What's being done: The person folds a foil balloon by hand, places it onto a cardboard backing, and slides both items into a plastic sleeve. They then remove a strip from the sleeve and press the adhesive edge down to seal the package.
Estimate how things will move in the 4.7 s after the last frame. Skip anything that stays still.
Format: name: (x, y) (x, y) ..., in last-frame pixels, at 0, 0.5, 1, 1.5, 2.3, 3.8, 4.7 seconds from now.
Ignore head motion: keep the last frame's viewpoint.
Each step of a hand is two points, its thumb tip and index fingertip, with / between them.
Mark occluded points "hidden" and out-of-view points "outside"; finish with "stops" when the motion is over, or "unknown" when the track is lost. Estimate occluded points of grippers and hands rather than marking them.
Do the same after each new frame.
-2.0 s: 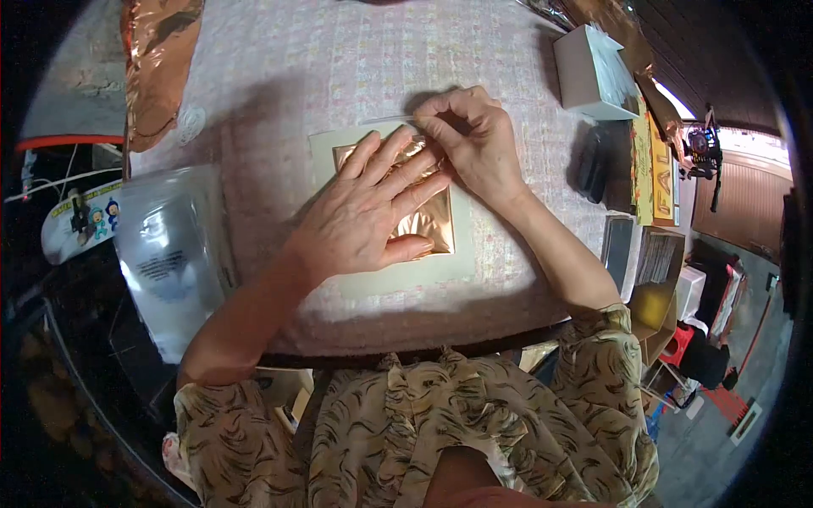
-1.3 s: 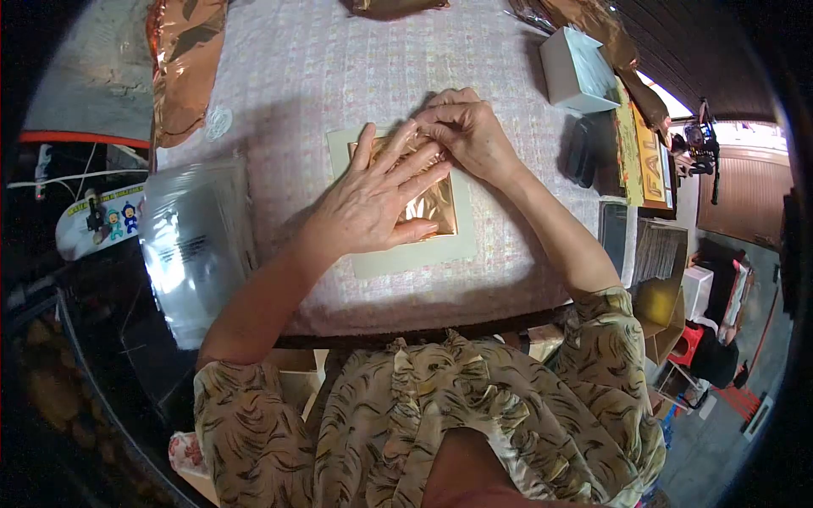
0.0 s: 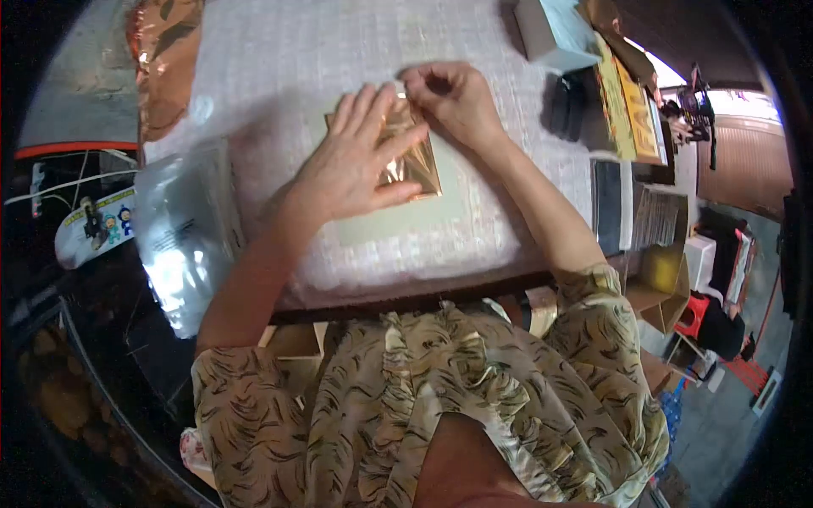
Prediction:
folded copper foil balloon: (387, 155) (389, 156) (387, 157) (384, 152) (424, 159) (495, 165) (478, 190)
cream cardboard backing: (386, 163) (389, 164) (385, 165) (384, 159) (424, 169) (487, 171) (474, 197)
clear plastic sleeve with printed warning: (187, 235) (187, 235) (187, 235) (187, 235) (187, 235) (174, 264) (336, 164)
left hand: (415, 188)/(424, 130) (413, 189)/(429, 129) (415, 192)/(426, 124) (415, 194)/(417, 109) (418, 151)/(419, 68) (124, 235)/(121, 228) (378, 193)/(356, 180)
right hand: (410, 85)/(406, 79) (472, 119)/(468, 110) (448, 138)/(457, 141) (425, 150)/(425, 145) (470, 172)/(464, 166) (535, 191)/(525, 181) (520, 202)/(511, 195)

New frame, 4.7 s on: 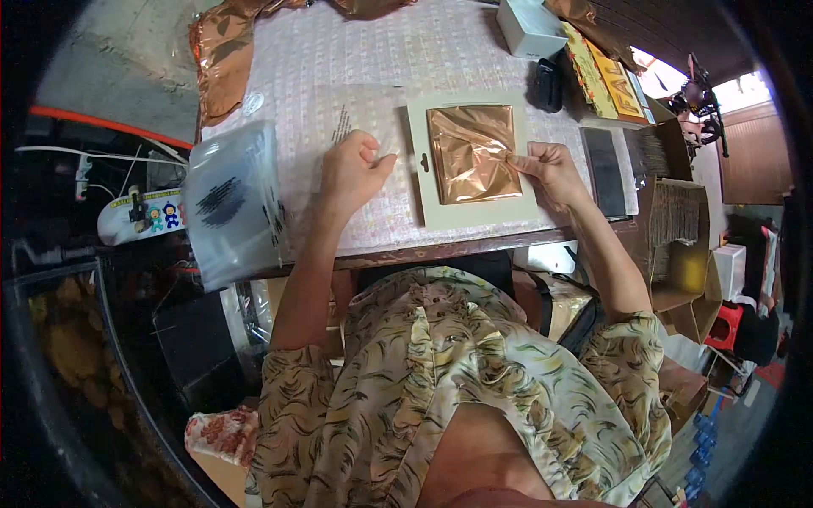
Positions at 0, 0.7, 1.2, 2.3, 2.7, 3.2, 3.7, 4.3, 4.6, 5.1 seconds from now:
folded copper foil balloon: (474, 152) (470, 161) (463, 142) (414, 133) (387, 133) (419, 94) (394, 126) (378, 125) (359, 125) (377, 118)
cream cardboard backing: (471, 159) (468, 166) (463, 150) (415, 138) (388, 140) (412, 104) (390, 134) (373, 133) (353, 133) (371, 125)
clear plastic sleeve with printed warning: (360, 142) (359, 144) (362, 145) (325, 166) (319, 159) (354, 109) (351, 132) (366, 134) (355, 134) (376, 125)
left hand: (391, 159)/(373, 149) (381, 159)/(375, 159) (392, 164)/(384, 167) (384, 161)/(376, 164) (376, 158)/(367, 161) (346, 151)/(372, 134) (340, 121)/(380, 89) (388, 116)/(413, 98) (396, 125)/(413, 98) (370, 130)/(391, 108)
right hand: (512, 161)/(505, 156) (506, 160)/(501, 162) (497, 146)/(498, 155) (447, 133)/(447, 137) (421, 130)/(423, 138) (459, 110)/(456, 114) (439, 132)/(443, 136) (418, 143)/(417, 136) (404, 146)/(402, 136) (420, 141)/(417, 133)

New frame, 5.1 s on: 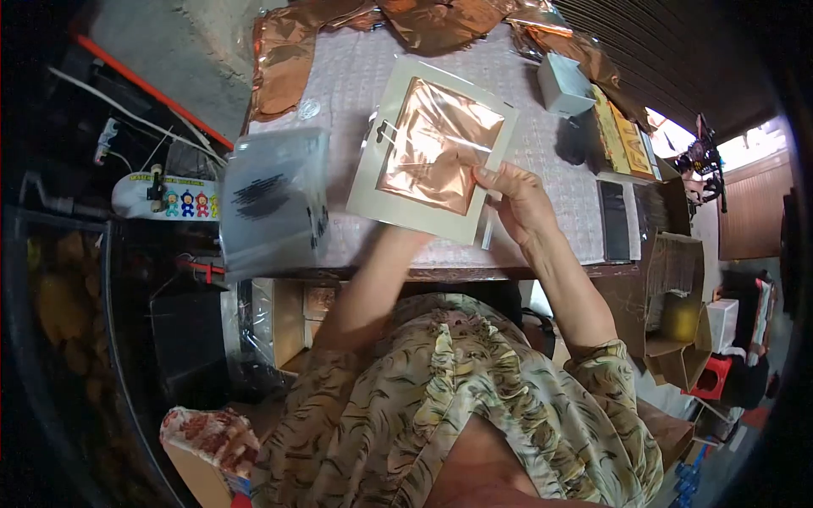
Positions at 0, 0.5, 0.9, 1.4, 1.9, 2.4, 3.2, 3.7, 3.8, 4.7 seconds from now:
folded copper foil balloon: (440, 146) (470, 164) (470, 173) (455, 187) (461, 202) (458, 184) (459, 185) (466, 186) (468, 185) (495, 188)
cream cardboard backing: (433, 151) (465, 168) (465, 177) (452, 191) (464, 204) (459, 185) (461, 184) (466, 187) (468, 187) (493, 184)
clear plastic sleeve with printed warning: (436, 152) (467, 169) (467, 178) (455, 191) (465, 201) (459, 183) (461, 181) (466, 184) (468, 183) (494, 181)
left hand: (430, 155)/(447, 141) (398, 173)/(410, 129) (407, 199)/(412, 140) (399, 182)/(392, 133) (446, 131)/(446, 143) (425, 161)/(407, 122) (421, 164)/(402, 131) (422, 137)/(417, 133) (423, 131)/(430, 132) (439, 125)/(452, 125)
right hand: (476, 172)/(472, 165) (510, 184)/(512, 183) (511, 189)/(514, 189) (495, 191)/(503, 190) (502, 159)/(494, 144) (467, 182)/(484, 142) (484, 180)/(498, 144) (496, 152)/(503, 123) (487, 145)/(485, 116) (560, 80)/(555, 72)

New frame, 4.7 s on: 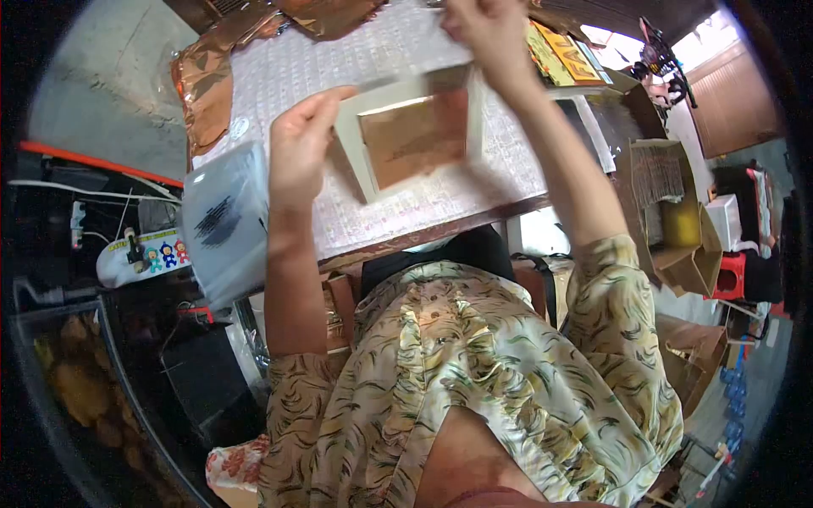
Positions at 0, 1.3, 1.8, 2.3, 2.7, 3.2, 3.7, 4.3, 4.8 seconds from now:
folded copper foil balloon: (414, 136) (385, 153) (394, 155) stops
cream cardboard backing: (412, 132) (387, 151) (395, 157) stops
clear plastic sleeve with printed warning: (412, 130) (387, 147) (394, 153) stops
left hand: (338, 95)/(354, 91) (311, 116)/(326, 110) (335, 123)/(341, 116) (325, 143)/(338, 127) (331, 149)/(341, 133) (345, 147)/(346, 126) (387, 188)/(356, 133) (342, 125)/(340, 106) (335, 137)/(345, 125)
right hand: (450, 8)/(443, 3) (432, 86)/(426, 89) (414, 101)/(410, 98) (418, 101)/(414, 98) (418, 101)/(416, 98) (417, 102)/(415, 97) (412, 96)/(413, 90) (423, 102)/(414, 92) (429, 105)/(420, 100)

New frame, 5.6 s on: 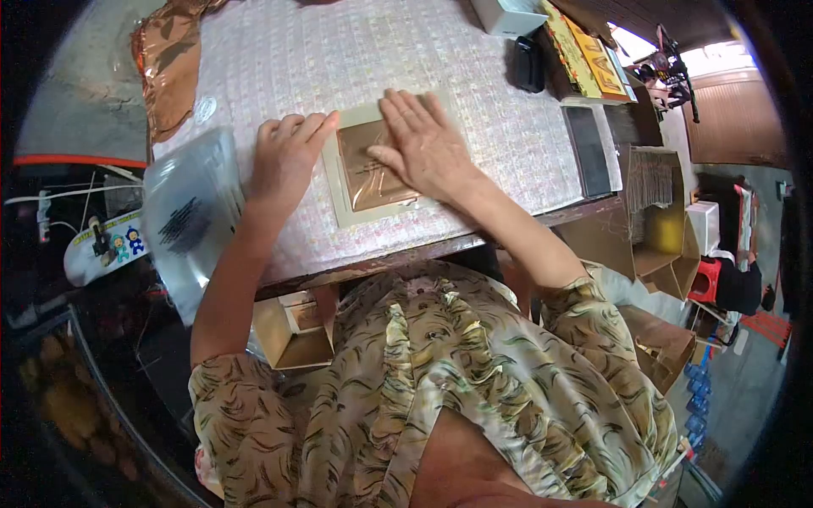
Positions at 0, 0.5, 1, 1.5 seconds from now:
folded copper foil balloon: (391, 159) (391, 159) (397, 161) (421, 176)
cream cardboard backing: (393, 159) (393, 159) (399, 161) (420, 169)
clear plastic sleeve with printed warning: (393, 159) (393, 159) (399, 161) (421, 171)
left hand: (311, 145)/(334, 116) (288, 147)/(311, 122) (411, 107)/(387, 91) (368, 117)/(345, 124)
right hand: (373, 151)/(386, 97) (447, 132)/(445, 94) (459, 92)/(462, 69) (480, 88)/(472, 84)

